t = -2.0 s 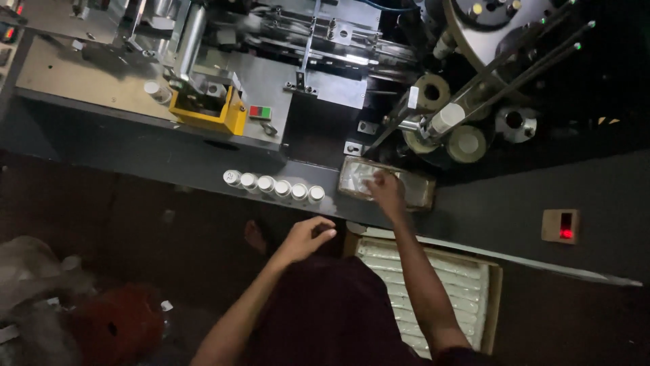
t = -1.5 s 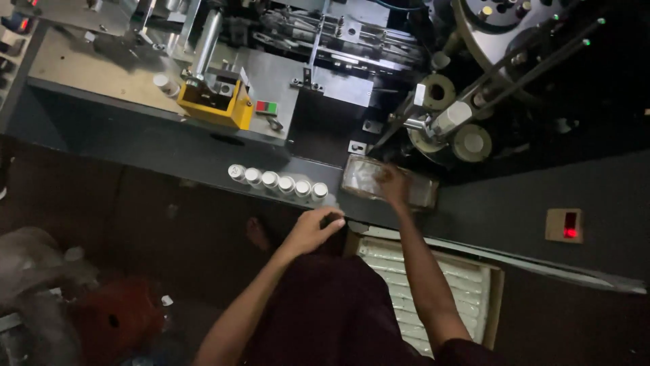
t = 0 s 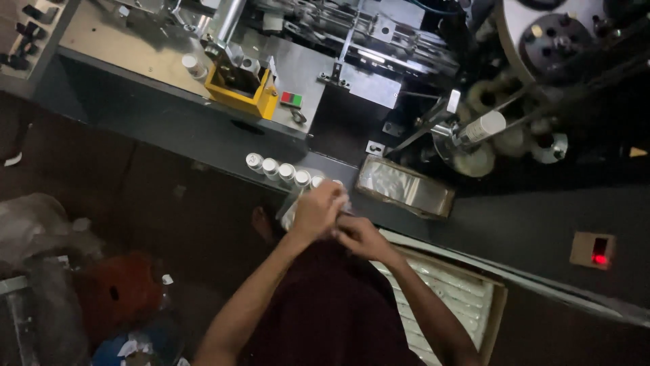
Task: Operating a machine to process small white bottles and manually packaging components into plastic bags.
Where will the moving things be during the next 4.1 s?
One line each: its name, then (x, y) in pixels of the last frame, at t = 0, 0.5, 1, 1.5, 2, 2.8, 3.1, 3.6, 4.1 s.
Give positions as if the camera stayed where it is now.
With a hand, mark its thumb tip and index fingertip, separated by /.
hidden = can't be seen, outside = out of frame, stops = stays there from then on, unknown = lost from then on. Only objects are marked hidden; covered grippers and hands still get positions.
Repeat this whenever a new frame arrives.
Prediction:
stack of white paper cups: (336, 188) (336, 188) (346, 212) (349, 234) (372, 247) hidden hidden hidden hidden
clear plastic bag: (295, 206) (305, 195) (347, 211) (350, 231) (372, 247) hidden hidden hidden hidden
clear plastic bag: hidden hidden hidden hidden hidden (375, 164) (332, 166) (295, 142) (288, 174)
left hand: (349, 198)/(341, 198) (319, 193)/(321, 190) (331, 207)/(331, 209) (343, 194)/(343, 193) (341, 206)/(342, 200) (327, 201)/(322, 186) (323, 165)/(319, 167) (280, 136)/(275, 150) (290, 158)/(285, 165)
right hand: (340, 228)/(334, 224) (349, 184)/(342, 185) (344, 207)/(345, 205) (347, 205)/(339, 203) (373, 246)/(371, 230) (381, 165)/(386, 164) (337, 174)/(343, 168) (312, 152)/(313, 143) (305, 177)/(302, 176)

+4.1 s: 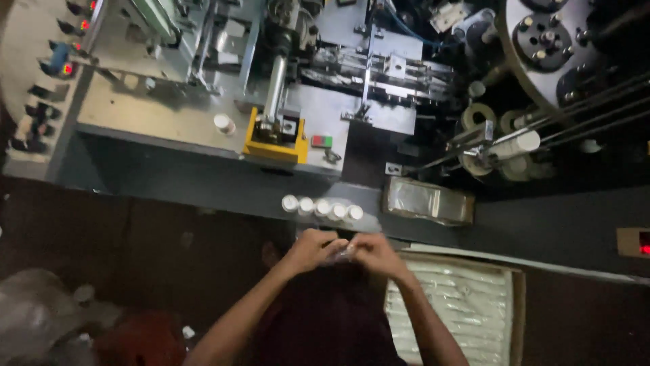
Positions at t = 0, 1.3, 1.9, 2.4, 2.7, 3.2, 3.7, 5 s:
stack of white paper cups: (354, 213) (373, 219) (383, 257) hidden hidden hidden hidden hidden
clear plastic bag: (340, 253) (370, 220) (383, 257) hidden hidden hidden hidden hidden
clear plastic bag: hidden hidden hidden hidden hidden (404, 192) (373, 201) (329, 220)
left hand: (344, 240)/(337, 246) (347, 222)/(359, 218) (375, 237)/(367, 240) (349, 235)/(348, 230) (356, 244)/(354, 236) (359, 229)/(357, 220) (370, 209)/(362, 200) (335, 219)/(333, 214)
right hand: (355, 252)/(351, 251) (360, 222)/(356, 217) (369, 249)/(371, 228) (410, 207)/(413, 200) (413, 190)/(417, 188) (411, 189)/(416, 190) (383, 212)/(385, 208) (355, 205)/(350, 208)

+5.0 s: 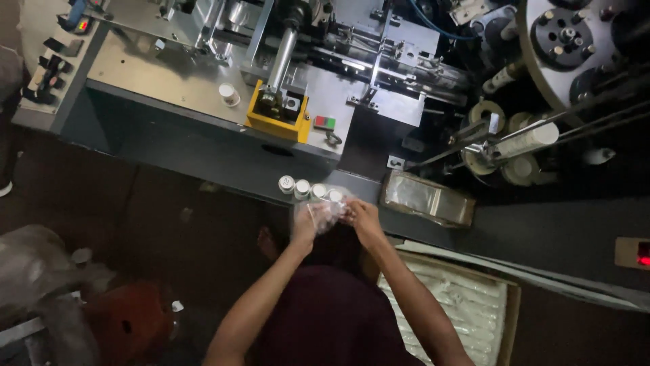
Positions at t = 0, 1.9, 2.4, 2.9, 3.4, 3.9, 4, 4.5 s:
clear plastic bag: hidden hidden hidden (414, 190) (375, 189) (336, 223) (338, 214) (339, 234)
left hand: (327, 212)/(325, 208) (363, 233)/(363, 224) (347, 236)/(346, 224) (347, 230)/(346, 218) (359, 198)/(353, 194) (327, 195)/(326, 210) (329, 193)/(327, 208) (328, 215)/(327, 225)

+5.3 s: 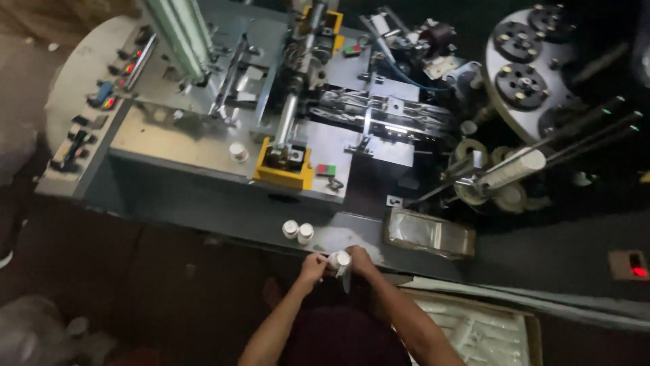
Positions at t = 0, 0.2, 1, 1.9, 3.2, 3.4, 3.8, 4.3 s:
stack of white paper cups: (339, 260) (347, 251) (391, 290) hidden hidden hidden hidden hidden
stack of white paper cups: (514, 171) (514, 171) (514, 171) outside (339, 244) (339, 243) (339, 240) (336, 237)
clear plastic bag: (342, 268) (351, 254) (393, 291) hidden hidden hidden hidden hidden
left hand: (326, 261)/(328, 264) (328, 251)/(331, 251) (388, 274)/(391, 268) (357, 259)/(356, 250) (324, 281)/(323, 263) (325, 280)/(323, 262) (336, 285)/(339, 266) (337, 284)/(330, 259)
right hand: (341, 263)/(344, 258) (349, 246)/(345, 244) (391, 298)/(399, 285) outside (331, 248)/(337, 232) (332, 250)/(339, 229) (337, 242)/(342, 226) (333, 268)/(335, 258)

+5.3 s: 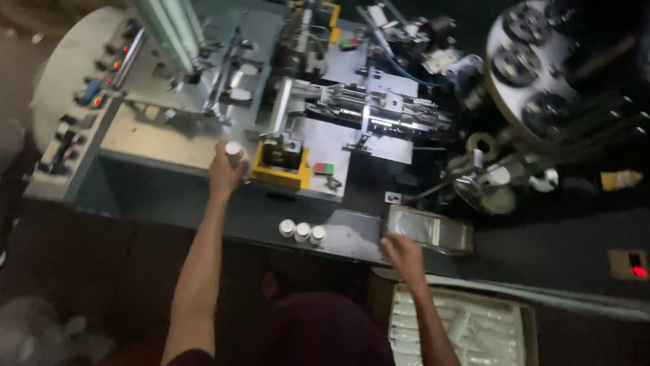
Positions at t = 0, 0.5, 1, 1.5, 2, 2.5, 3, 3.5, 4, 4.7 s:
stack of white paper cups: (318, 235) (318, 235) (318, 235) (318, 235) (318, 235) (318, 235) (318, 253) (346, 247) (389, 289) hidden
short stack of white paper cups: (235, 153) (248, 152) stops
clear plastic bag: hidden hidden (419, 233) (369, 257) (347, 273) (334, 300) (320, 271) (346, 247) (389, 289) hidden
left hand: (246, 158)/(227, 140) (280, 267)/(276, 259) (342, 288)/(339, 274) (361, 249)/(356, 250) (334, 262)/(332, 272) (328, 282)/(327, 292) (311, 253)/(310, 254) (329, 245)/(338, 249) (378, 257)/(374, 258) (359, 275)/(357, 269)
right hand: (386, 241)/(389, 234) (413, 236)/(414, 238) (424, 229)/(422, 228) (385, 256)/(385, 247) (367, 267)/(359, 259) (346, 279)/(343, 286) (326, 243)/(326, 243) (341, 254)/(343, 246) (373, 275)/(380, 257) (414, 226)/(421, 227)

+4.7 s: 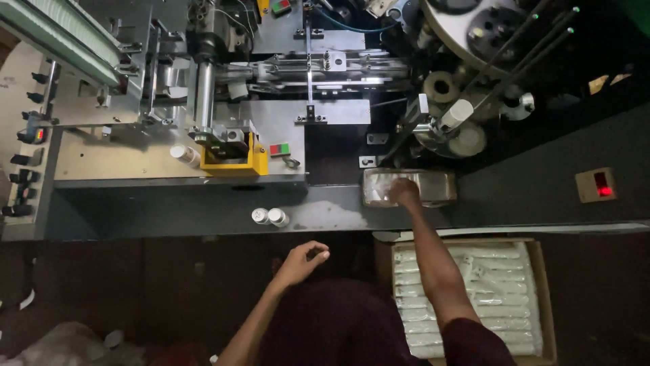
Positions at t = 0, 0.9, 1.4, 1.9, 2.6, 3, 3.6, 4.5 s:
stack of white paper cups: (277, 217) (277, 217) (277, 217) (277, 217) (315, 221) (333, 245) (404, 247) hidden
short stack of white paper cups: (182, 155) (182, 155) (182, 155) (182, 155) (182, 155) (182, 155) (182, 155) (171, 145)
clear plastic bag: (384, 187) (319, 237) (284, 267) (293, 238) (317, 223) (335, 242) (404, 246) hidden
left hand: (327, 254)/(326, 248) (306, 224)/(304, 235) (288, 222)/(284, 231) (273, 230)/(277, 227) (297, 228)/(301, 228) (313, 209)/(318, 206) (322, 228)/(325, 218) (194, 155)/(164, 136)
right hand: (387, 189)/(394, 188) (317, 235)/(314, 218) (298, 257)/(291, 253) (292, 219)/(287, 218) (311, 215)/(308, 209) (324, 207)/(313, 214) (396, 245)/(395, 230) unknown

